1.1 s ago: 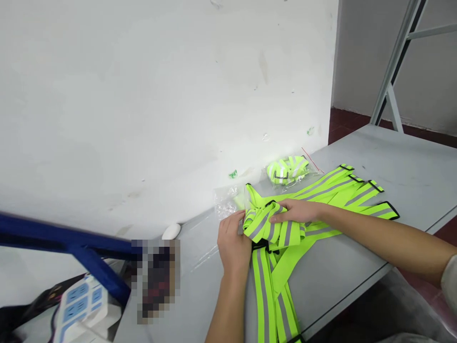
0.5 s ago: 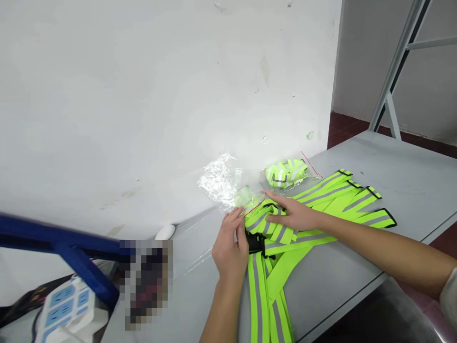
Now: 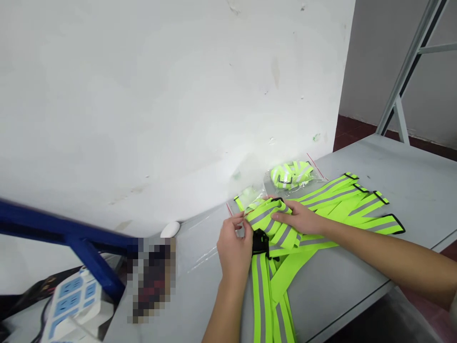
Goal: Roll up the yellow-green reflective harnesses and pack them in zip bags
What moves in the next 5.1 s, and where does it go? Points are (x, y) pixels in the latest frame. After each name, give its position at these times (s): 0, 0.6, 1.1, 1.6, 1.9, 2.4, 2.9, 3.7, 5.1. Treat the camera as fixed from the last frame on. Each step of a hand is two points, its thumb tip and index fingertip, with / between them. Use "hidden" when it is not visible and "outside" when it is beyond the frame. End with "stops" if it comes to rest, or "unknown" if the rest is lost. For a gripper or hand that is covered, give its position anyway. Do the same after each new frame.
rolled yellow-green reflective harness: (273, 224) (272, 220) (277, 226) (273, 223) (274, 220) (268, 222) (268, 216) (271, 219) (267, 216)
clear zip bag: (246, 186) (241, 190) (256, 187) (245, 193) (245, 193) (248, 206) (245, 198) (257, 199) (260, 199)
left hand: (246, 223)/(244, 223) (253, 225)/(256, 234) (248, 225)/(247, 217) (253, 223)/(256, 218) (264, 223)/(262, 219) (260, 224)/(264, 230) (266, 222)/(269, 225) (256, 211)/(261, 210) (261, 219)/(260, 209)
right hand: (272, 215)/(263, 200) (273, 218)/(264, 193) (279, 224)/(261, 205) (272, 214)/(265, 199) (274, 211)/(271, 197) (284, 228)/(269, 213) (275, 219)/(275, 195) (271, 210)/(268, 199) (282, 209)/(286, 215)

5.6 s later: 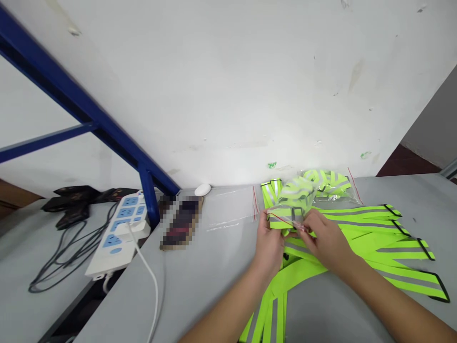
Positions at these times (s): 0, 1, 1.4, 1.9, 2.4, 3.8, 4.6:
rolled yellow-green reflective harness: (292, 207) (292, 211) (299, 214) (297, 213) (290, 210) (294, 204) (290, 213)
clear zip bag: (294, 199) (292, 207) (299, 211) (297, 211) (290, 210) (294, 204) (291, 214)
left hand: (292, 220)/(280, 209) (280, 216)/(278, 227) (291, 219)/(287, 243) (295, 227)/(297, 252) (299, 238)/(289, 253) (287, 222)/(296, 214) (278, 208)/(270, 213)
right hand: (300, 225)/(307, 236) (297, 234)/(303, 246) (297, 223)/(308, 210) (304, 221)/(299, 213) (317, 225)/(302, 212) (310, 229)/(308, 232) (307, 224)/(306, 207)

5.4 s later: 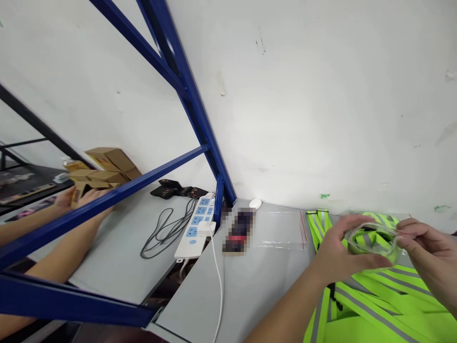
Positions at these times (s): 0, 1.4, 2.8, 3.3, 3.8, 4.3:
rolled yellow-green reflective harness: (371, 240) (380, 295) (386, 305) (390, 308) (394, 312) (399, 290)
clear zip bag: (371, 240) (380, 288) (386, 298) (389, 303) (393, 306) (399, 286)
left hand: (394, 263)/(371, 222) (381, 262)/(370, 247) (377, 254)/(370, 256) (390, 268)/(377, 262) (390, 267)/(377, 261) (367, 249)/(364, 249)
right hand: (395, 235)/(401, 240) (395, 262)/(389, 262) (392, 264)/(387, 264) (394, 266)/(395, 272) (398, 268)/(396, 273) (413, 260)/(408, 264)

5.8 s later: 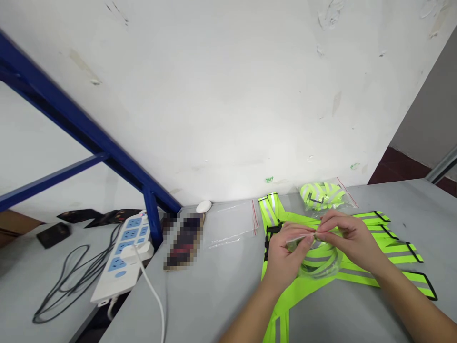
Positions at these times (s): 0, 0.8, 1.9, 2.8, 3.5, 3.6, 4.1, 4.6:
rolled yellow-green reflective harness: (318, 255) (318, 262) (322, 189) (327, 189) (324, 188) stops
clear zip bag: (318, 253) (318, 259) (324, 189) stops
yellow-green reflective harness with black buckle: (347, 270) (347, 270) (347, 270) (347, 270) (347, 270) (283, 274) (276, 284) (299, 317)
left hand: (314, 237)/(316, 234) (315, 237)/(316, 237) (317, 232)/(312, 204) (324, 204)/(317, 182) (289, 275)/(288, 256) (289, 276)/(289, 257) (287, 263)/(289, 242) (287, 259)/(281, 243)
right hand: (317, 234)/(319, 236) (317, 241)/(319, 240) (350, 189)/(351, 191) (333, 201)/(340, 183) (265, 214)/(274, 210) (262, 216)/(273, 212) (265, 198)/(269, 196) (280, 212)/(283, 203)

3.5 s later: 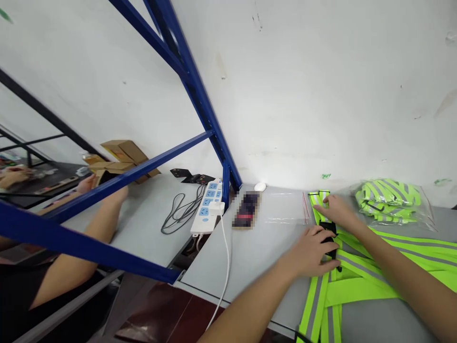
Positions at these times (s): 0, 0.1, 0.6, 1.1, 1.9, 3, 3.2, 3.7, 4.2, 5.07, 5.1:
yellow-green reflective harness with black buckle: (361, 257) (359, 257) (364, 252) (374, 263) (361, 251) (363, 252) (362, 252) (352, 255) (354, 253) stops
left hand: (343, 265)/(341, 249) (342, 265)/(341, 250) (340, 254)/(341, 237) (340, 251)/(333, 235) (327, 237)/(320, 233) (328, 240)/(320, 237) (327, 238)/(321, 239) (284, 203)/(276, 195) (331, 240)/(320, 239) (324, 229)/(316, 233) (324, 230)/(316, 234)
right hand: (316, 205)/(323, 204) (312, 206)/(322, 205) (332, 188)/(332, 188) (340, 205)/(341, 198) (336, 210)/(337, 210) (334, 209)/(337, 214) (332, 212)/(334, 216) (331, 217)/(333, 221) (332, 213)/(333, 217) (324, 202)/(323, 202) (321, 201)/(321, 199)

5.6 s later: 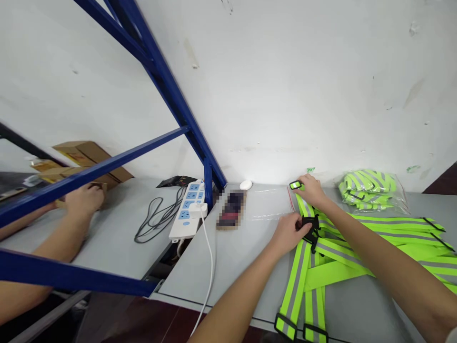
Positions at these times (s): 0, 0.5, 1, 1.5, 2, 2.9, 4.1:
yellow-green reflective harness with black buckle: (336, 241) (340, 233) (346, 222) (355, 229) (360, 234) (366, 239) (347, 233)
left hand: (311, 224)/(301, 229) (314, 205)/(309, 202) (310, 202)/(307, 204) (316, 194)/(315, 206) (336, 204)/(327, 201) (305, 221)/(317, 220) (312, 219)/(311, 200)
right hand: (295, 190)/(297, 185) (311, 192)/(308, 185) (313, 222)/(304, 205) (312, 229)/(304, 212) (333, 215)/(327, 205) (330, 237)/(312, 233) (357, 234)/(337, 204)

